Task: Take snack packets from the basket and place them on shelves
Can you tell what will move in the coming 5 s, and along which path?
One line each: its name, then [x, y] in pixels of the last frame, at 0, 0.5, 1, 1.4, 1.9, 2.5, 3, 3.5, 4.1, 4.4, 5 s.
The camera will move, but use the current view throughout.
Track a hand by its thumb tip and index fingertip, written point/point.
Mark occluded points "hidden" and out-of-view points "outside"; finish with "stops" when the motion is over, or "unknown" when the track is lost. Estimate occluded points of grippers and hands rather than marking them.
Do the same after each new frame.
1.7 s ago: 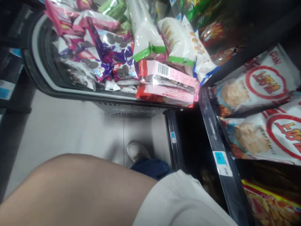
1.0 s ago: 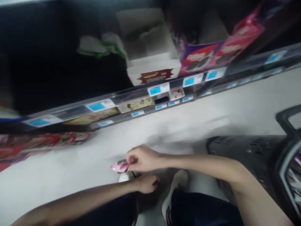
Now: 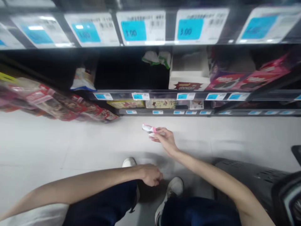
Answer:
pink Nabati wafer packet: [149, 129] [159, 124] [186, 115] [196, 125] [190, 127] [201, 137] [203, 134] [188, 150] [209, 212] [208, 218] [217, 221]
right hand: [152, 133]/[156, 135] [166, 130]/[171, 132] [202, 120]/[207, 126] [208, 131]/[215, 136] [204, 131]/[210, 134] [218, 140]/[218, 141] [222, 138]/[220, 137] [220, 153]/[215, 154] [291, 224]/[242, 206] [287, 225]/[242, 206] [295, 223]/[253, 210]

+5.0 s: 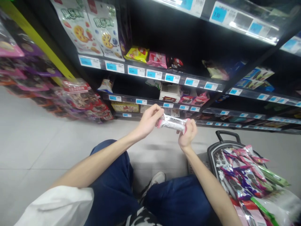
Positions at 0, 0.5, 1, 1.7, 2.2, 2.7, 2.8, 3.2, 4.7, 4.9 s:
pink Nabati wafer packet: [174, 122] [178, 121] [165, 115] [166, 114] [166, 129] [160, 124] [158, 123] [158, 128] [207, 98] [207, 98]
left hand: [165, 110]/[160, 115] [173, 124]/[173, 112] [174, 126]/[172, 112] [171, 122]/[173, 109] [171, 122]/[173, 124] [166, 117]/[164, 125] [164, 116]/[162, 124] [164, 113]/[164, 117] [158, 137]/[156, 130] [158, 139]/[155, 131]
right hand: [188, 120]/[185, 128] [194, 119]/[189, 127] [180, 124]/[184, 121] [175, 127]/[177, 123] [165, 138]/[164, 144] [168, 129]/[164, 136] [166, 125]/[161, 128] [164, 131]/[163, 122] [192, 107]/[191, 104] [204, 127]/[202, 124]

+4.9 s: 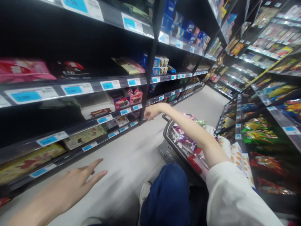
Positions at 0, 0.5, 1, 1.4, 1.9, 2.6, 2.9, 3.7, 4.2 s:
pink Nabati wafer packet: hidden hidden [183, 106] [125, 114] [104, 141] [100, 145] [97, 143] [95, 142] [95, 140]
left hand: [104, 170]/[101, 160] [99, 172]/[98, 163] [101, 171]/[102, 161] [100, 148]/[101, 136] [94, 156]/[95, 134] [87, 158]/[93, 134] [84, 154]/[91, 136] [81, 152]/[85, 138] [81, 153]/[79, 136]
right hand: [149, 120]/[146, 119] [179, 105]/[181, 108] [180, 97]/[185, 100] [126, 98]/[127, 103] [110, 127]/[109, 129] [106, 148]/[102, 137] [106, 146]/[102, 134] [108, 146]/[104, 134] [106, 144]/[109, 129]

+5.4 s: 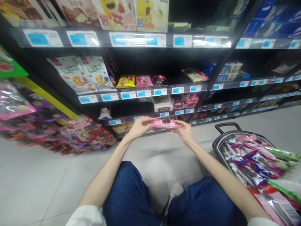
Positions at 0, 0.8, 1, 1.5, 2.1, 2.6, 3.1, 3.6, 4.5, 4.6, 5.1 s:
pink Nabati wafer packet: [165, 124] [165, 126] [165, 126] [165, 127] [165, 127] [165, 127] [163, 123] [165, 125] [155, 124] [156, 124] [157, 133]
left hand: [156, 124]/[158, 120] [157, 124]/[157, 129] [157, 123]/[155, 130] [157, 123]/[155, 130] [157, 123]/[155, 130] [157, 124]/[156, 130] [157, 127]/[158, 119] [158, 128]/[162, 121] [155, 130]/[163, 122] [152, 125]/[164, 126] [155, 129]/[170, 128]
right hand: [174, 126]/[173, 122] [174, 121]/[173, 126] [174, 122]/[173, 127] [174, 122]/[174, 127] [174, 122]/[174, 127] [174, 122]/[174, 127] [171, 128]/[176, 120] [168, 129]/[172, 124] [168, 129]/[168, 130] [169, 129]/[167, 129] [165, 134]/[166, 124]

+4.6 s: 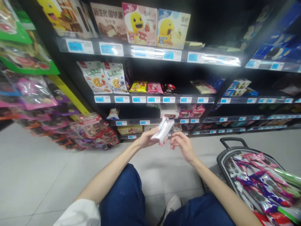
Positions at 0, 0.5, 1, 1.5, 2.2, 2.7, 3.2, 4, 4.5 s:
pink Nabati wafer packet: [163, 130] [163, 140] [167, 141] [206, 114] [209, 109] [205, 106] [196, 106] hidden hidden
left hand: [160, 131]/[170, 133] [163, 135]/[176, 136] [165, 133]/[171, 133] [169, 145]/[171, 141] [169, 148]/[171, 147] [170, 153]/[173, 153] [170, 155]/[172, 157] [171, 155]/[172, 155] [171, 155]/[171, 153]
right hand: [175, 137]/[173, 136] [172, 141]/[173, 131] [170, 145]/[172, 136] [207, 112]/[210, 114] [209, 105]/[210, 108] [202, 104]/[204, 102] [193, 105]/[193, 105] [197, 117]/[193, 113] [240, 138]/[236, 134]

